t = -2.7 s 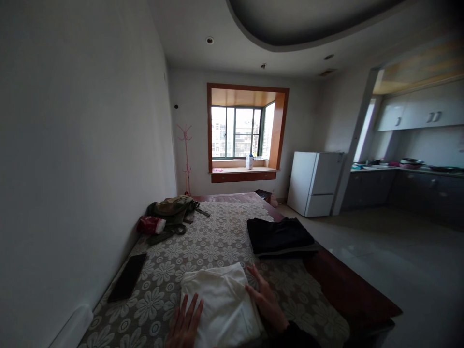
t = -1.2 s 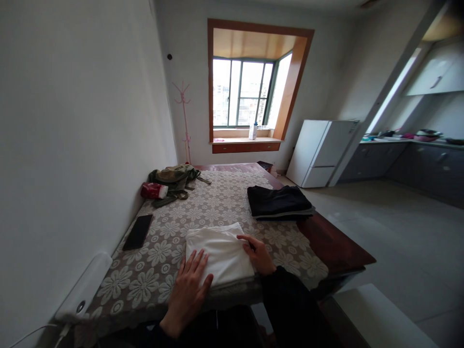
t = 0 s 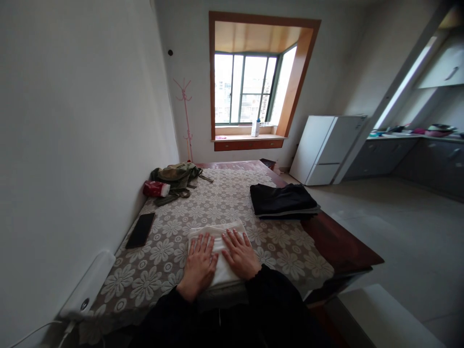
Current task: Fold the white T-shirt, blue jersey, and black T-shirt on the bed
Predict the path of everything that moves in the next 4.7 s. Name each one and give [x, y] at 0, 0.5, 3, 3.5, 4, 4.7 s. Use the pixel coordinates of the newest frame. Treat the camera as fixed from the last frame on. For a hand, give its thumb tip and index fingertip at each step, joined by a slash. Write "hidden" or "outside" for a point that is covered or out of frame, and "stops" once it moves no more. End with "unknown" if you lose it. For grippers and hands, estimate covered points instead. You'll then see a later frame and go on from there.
left hand: [216, 255]/[216, 238] [216, 257]/[215, 238] [200, 264]/[194, 246] [199, 265]/[196, 248] [198, 269]/[200, 250] [200, 265]/[194, 247]

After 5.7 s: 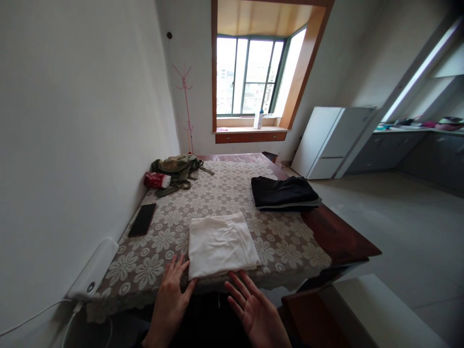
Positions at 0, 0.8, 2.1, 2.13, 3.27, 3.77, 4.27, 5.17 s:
white T-shirt: [222, 244] [220, 243] [225, 275] [225, 276] [257, 192] [261, 168] [266, 174] [274, 183]
left hand: [193, 278]/[190, 262] [195, 276]/[196, 265] [198, 304]/[196, 288] [198, 306]/[195, 289] [227, 212]/[222, 194] [225, 211]/[225, 206] stops
right hand: [253, 286]/[242, 273] [256, 274]/[252, 256] [272, 283]/[259, 279] [272, 282]/[258, 278] [282, 189]/[269, 172] [277, 163]/[267, 151] unknown

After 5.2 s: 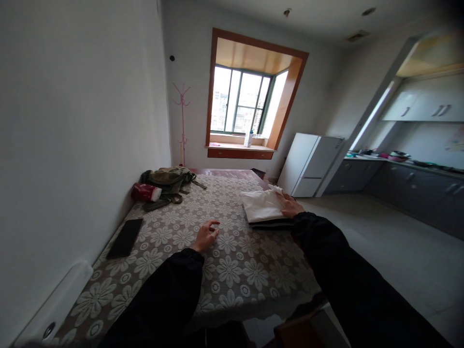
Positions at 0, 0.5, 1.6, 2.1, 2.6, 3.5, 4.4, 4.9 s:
stack of folded dark clothes: [271, 223] [271, 223] [271, 223] [271, 223] [271, 223] [271, 223] [275, 215] [275, 213]
left hand: [218, 232]/[221, 224] [222, 232]/[224, 228] [218, 230]/[222, 228] [219, 231]/[222, 230] [220, 234]/[224, 233] [221, 230]/[221, 236] stops
right hand: [283, 211]/[276, 194] [264, 192]/[263, 183] [255, 204]/[257, 196] [245, 199]/[250, 193] [245, 201]/[249, 195] [268, 228]/[266, 229] [272, 213]/[267, 215] [270, 207]/[265, 211]

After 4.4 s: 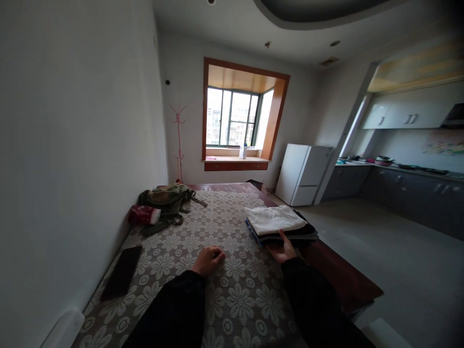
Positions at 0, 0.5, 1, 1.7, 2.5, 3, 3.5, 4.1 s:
stack of folded dark clothes: [281, 233] [280, 230] [280, 230] [281, 234] [281, 234] [246, 220] [216, 209] [188, 199]
right hand: [278, 230]/[273, 233] [275, 224]/[270, 228] [275, 229]/[269, 233] [267, 238]/[266, 242] [278, 232]/[273, 236] unknown

